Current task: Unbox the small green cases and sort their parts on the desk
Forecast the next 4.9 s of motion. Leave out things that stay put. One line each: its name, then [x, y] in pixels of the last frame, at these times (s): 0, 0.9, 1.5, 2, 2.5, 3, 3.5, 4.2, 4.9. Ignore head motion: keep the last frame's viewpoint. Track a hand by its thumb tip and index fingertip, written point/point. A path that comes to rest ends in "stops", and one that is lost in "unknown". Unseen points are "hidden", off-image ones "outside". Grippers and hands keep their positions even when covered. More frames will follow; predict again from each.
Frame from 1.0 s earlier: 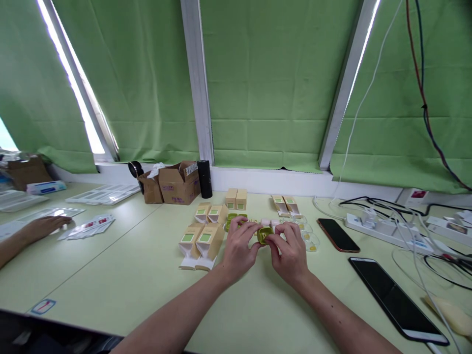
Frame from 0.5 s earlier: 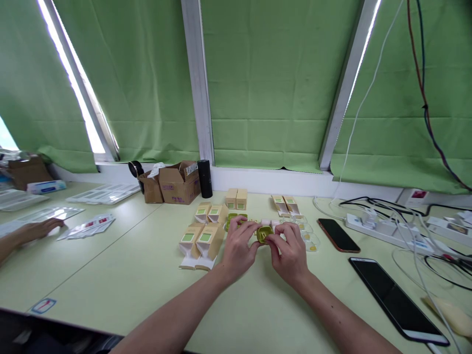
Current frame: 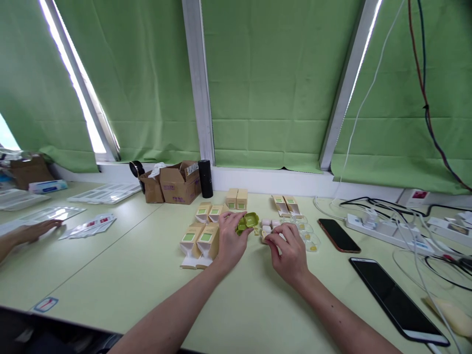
green square cap: [251, 220] [238, 211] [246, 217] [246, 213] [232, 223] [229, 234] stops
left hand: [249, 227]/[247, 214] [239, 217]/[232, 208] [245, 217]/[242, 226] [241, 214]/[239, 220] [230, 226]/[232, 231] [225, 235]/[227, 243] [222, 236]/[224, 243] [229, 237]/[225, 244] [215, 242]/[215, 234]
right hand: [272, 238]/[267, 240] [254, 231]/[252, 235] [259, 255]/[255, 257] [259, 255]/[252, 253] [253, 254]/[248, 246] [254, 253]/[248, 245] [255, 254]/[248, 245] [254, 256]/[247, 250] [255, 256]/[248, 252]

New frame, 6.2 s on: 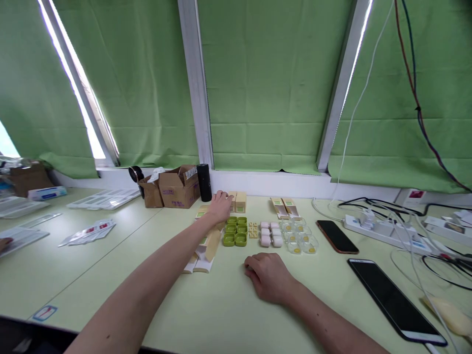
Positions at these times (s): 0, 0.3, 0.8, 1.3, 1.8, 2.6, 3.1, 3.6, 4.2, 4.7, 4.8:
small cream carton with green label: [240, 204] [240, 204] [244, 206] [254, 207] [261, 256] [263, 254] [256, 242] stops
left hand: [231, 208]/[233, 199] [235, 207]/[240, 198] [240, 208]/[243, 200] [249, 208]/[251, 201] [257, 265]/[259, 254] [260, 265]/[255, 241] [258, 254]/[253, 236] [252, 251]/[255, 241] stops
right hand: [252, 272]/[251, 273] [251, 274]/[248, 271] [251, 273]/[246, 265] [276, 238]/[272, 235] [272, 257]/[267, 237] [282, 244]/[276, 234] [270, 238]/[269, 222] [263, 253]/[265, 233] [263, 253]/[266, 233] [280, 236]/[280, 225] [282, 234]/[284, 222]

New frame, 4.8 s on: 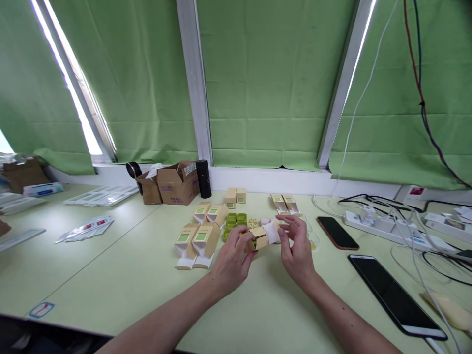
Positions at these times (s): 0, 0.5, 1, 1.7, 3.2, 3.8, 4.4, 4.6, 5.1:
small cream carton with green label: [259, 238] [258, 237] [254, 237] [257, 242] [241, 220] [241, 222] [267, 223] stops
green cap with white insert: hidden [254, 239] [253, 238] hidden [263, 254] stops
left hand: [251, 250]/[255, 239] [249, 252]/[253, 227] [247, 248]/[249, 226] [251, 251]/[261, 231] [237, 227]/[230, 210] [237, 224]/[241, 219] [260, 213]/[257, 212] [255, 221]/[257, 218] [264, 236]/[261, 223]
right hand: [282, 230]/[284, 218] [286, 237]/[274, 227] [274, 246]/[263, 239] [264, 241]/[264, 246] [267, 249]/[267, 252] [266, 241]/[264, 237] [274, 230]/[266, 228] stops

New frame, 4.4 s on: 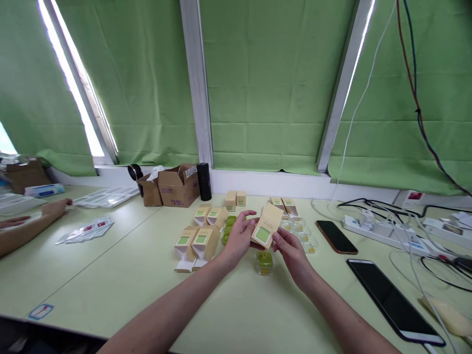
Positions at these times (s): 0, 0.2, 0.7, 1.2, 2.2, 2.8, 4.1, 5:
left hand: [259, 217]/[256, 216] [255, 224]/[256, 221] [263, 239]/[260, 226] [262, 239]/[259, 227] [263, 240]/[257, 227] [260, 235]/[258, 228] [263, 239]/[258, 227] [265, 235]/[259, 237]

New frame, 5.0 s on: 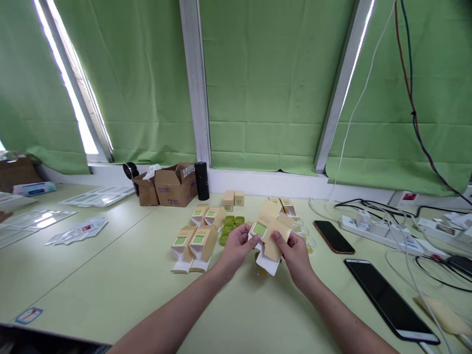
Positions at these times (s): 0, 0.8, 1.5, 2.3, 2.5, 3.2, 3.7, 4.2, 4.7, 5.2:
small cream carton with green label: [271, 232] [263, 230] [254, 200] [266, 206] stops
green cap with white insert: [263, 259] [263, 259] [263, 259] [263, 259] [263, 259] [264, 258] [258, 241] [260, 240] [266, 236] [260, 238]
clear square case base: [261, 272] [261, 272] [261, 272] [261, 272] [261, 272] [263, 270] [262, 249] [263, 248] [268, 244] [267, 243]
left hand: [264, 235]/[257, 237] [244, 231]/[245, 230] [254, 197]/[251, 203] [267, 205]/[262, 203] [268, 203]/[264, 201] [265, 267]/[267, 247] [264, 249]/[260, 238] [257, 237]/[257, 237] [253, 232]/[257, 236] [255, 233]/[253, 233]
right hand: [274, 232]/[271, 237] [266, 241]/[270, 239] [273, 234]/[271, 242] [271, 233]/[271, 242] [273, 233]/[271, 240] [273, 236]/[275, 236] [267, 243]/[270, 236] [266, 243]/[266, 237] [276, 234]/[271, 234] [268, 241]/[271, 230]

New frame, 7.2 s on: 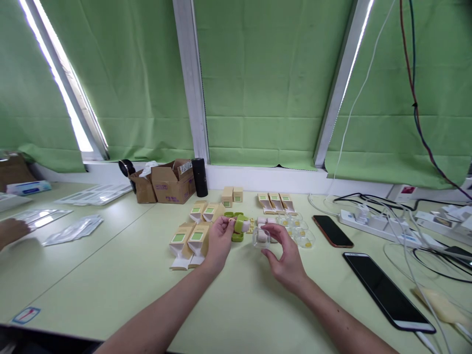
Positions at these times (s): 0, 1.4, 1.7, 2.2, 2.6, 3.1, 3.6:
green cap with white insert: hidden [240, 225] [243, 227] [247, 239] [258, 231] [259, 234] [257, 236]
clear square case base: [262, 236] [310, 256] stops
right hand: [265, 249]/[265, 230] [324, 256]/[318, 251] [295, 237]/[287, 232] [261, 242]/[248, 234] [262, 232]/[260, 226] [265, 230]/[263, 234] [258, 241]/[258, 234]

